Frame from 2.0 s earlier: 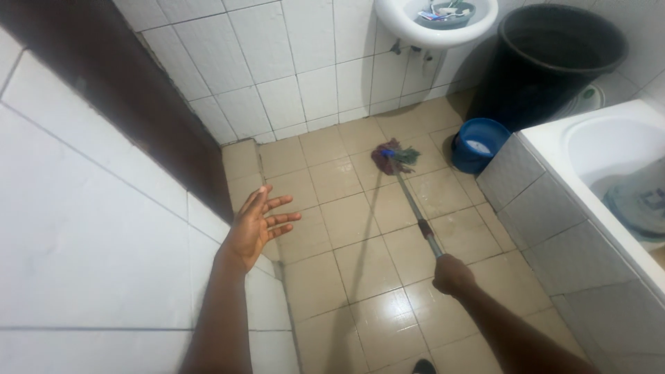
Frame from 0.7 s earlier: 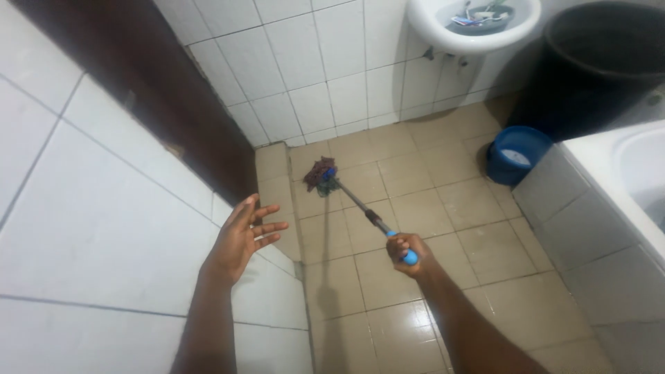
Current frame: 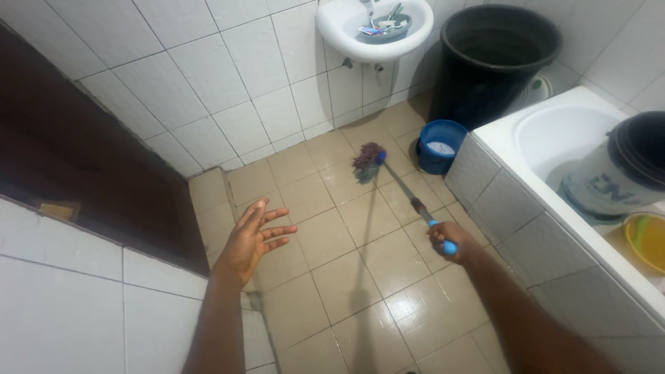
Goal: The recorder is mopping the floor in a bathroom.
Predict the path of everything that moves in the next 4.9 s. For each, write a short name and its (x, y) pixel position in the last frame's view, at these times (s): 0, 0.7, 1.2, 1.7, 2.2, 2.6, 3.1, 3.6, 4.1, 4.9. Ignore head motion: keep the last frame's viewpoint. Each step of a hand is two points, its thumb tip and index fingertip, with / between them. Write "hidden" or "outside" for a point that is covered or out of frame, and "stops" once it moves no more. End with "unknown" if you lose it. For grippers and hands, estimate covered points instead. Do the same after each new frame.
string mop with metal handle: (403, 187) (395, 211) (337, 238) (283, 259) (290, 242) (276, 219) (256, 191) (263, 206) (306, 239) (334, 259)
left hand: (258, 204)/(266, 201) (257, 217)/(264, 212) (200, 266)/(210, 253) (166, 299)/(172, 284) (204, 252)/(206, 245) (216, 232)/(215, 228) (191, 222)/(195, 219) (181, 237)/(186, 233) (214, 247)/(217, 243) (231, 271)/(228, 262)
right hand: (429, 232)/(432, 232) (438, 285)/(441, 277) (385, 312)/(385, 301) (339, 321)/(338, 309) (357, 282)/(353, 271) (322, 254)/(320, 252) (301, 230)/(299, 225) (298, 252)/(306, 252) (364, 288)/(368, 288) (392, 295)/(393, 296)

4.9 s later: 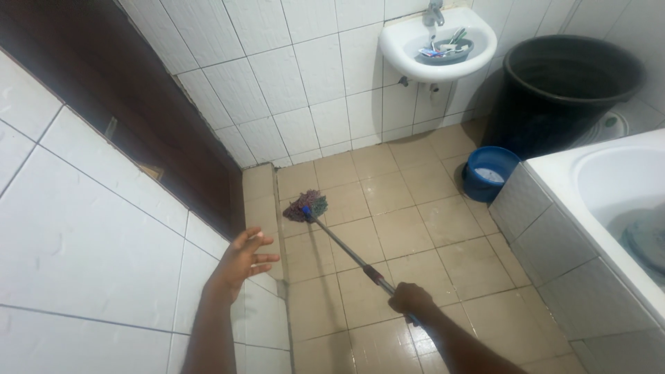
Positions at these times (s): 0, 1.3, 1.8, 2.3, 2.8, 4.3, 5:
string mop with metal handle: (352, 253) (306, 226) (284, 213) (250, 219) (276, 228) (249, 193) (258, 264)
left hand: (261, 233)/(260, 229) (341, 251)/(344, 261) (323, 242)/(324, 250) (293, 237)/(283, 252) (252, 229)/(255, 230) (196, 179)/(201, 180) (214, 161)/(218, 162)
right hand: (400, 300)/(401, 302) (337, 278)/(341, 278) (305, 269)/(313, 263) (280, 268)/(289, 268) (318, 276)/(317, 274) (292, 232)/(287, 218) (347, 311)/(327, 286)

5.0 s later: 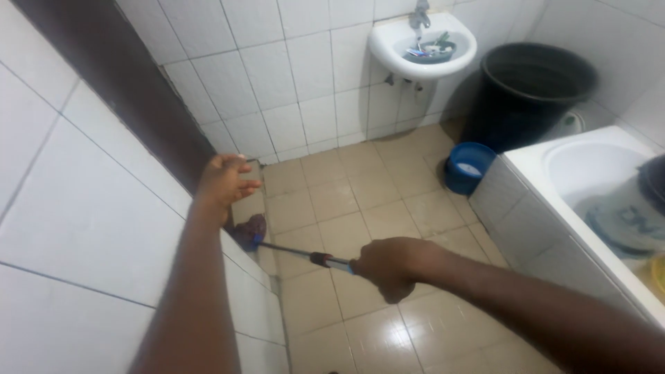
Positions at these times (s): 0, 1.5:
string mop with metal handle: (299, 252) (301, 270)
left hand: (241, 158)/(241, 159) (265, 134)/(260, 134)
right hand: (393, 286)/(366, 268) (361, 348)/(363, 327)

